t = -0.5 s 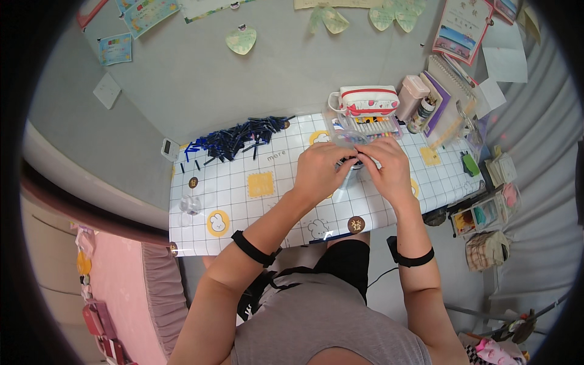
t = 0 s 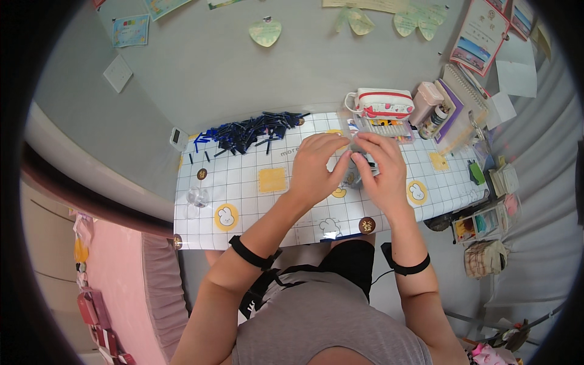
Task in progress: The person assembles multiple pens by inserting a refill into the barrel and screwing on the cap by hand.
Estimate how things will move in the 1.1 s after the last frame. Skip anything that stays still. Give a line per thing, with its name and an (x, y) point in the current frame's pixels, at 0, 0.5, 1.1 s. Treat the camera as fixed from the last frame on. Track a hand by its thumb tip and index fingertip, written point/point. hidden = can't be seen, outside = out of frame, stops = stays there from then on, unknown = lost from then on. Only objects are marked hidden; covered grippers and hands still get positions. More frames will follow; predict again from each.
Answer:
left hand: (348, 155)/(349, 142) (268, 164)/(250, 144) (262, 165)/(250, 145)
right hand: (356, 157)/(359, 140) (274, 170)/(278, 149) (261, 165)/(261, 145)

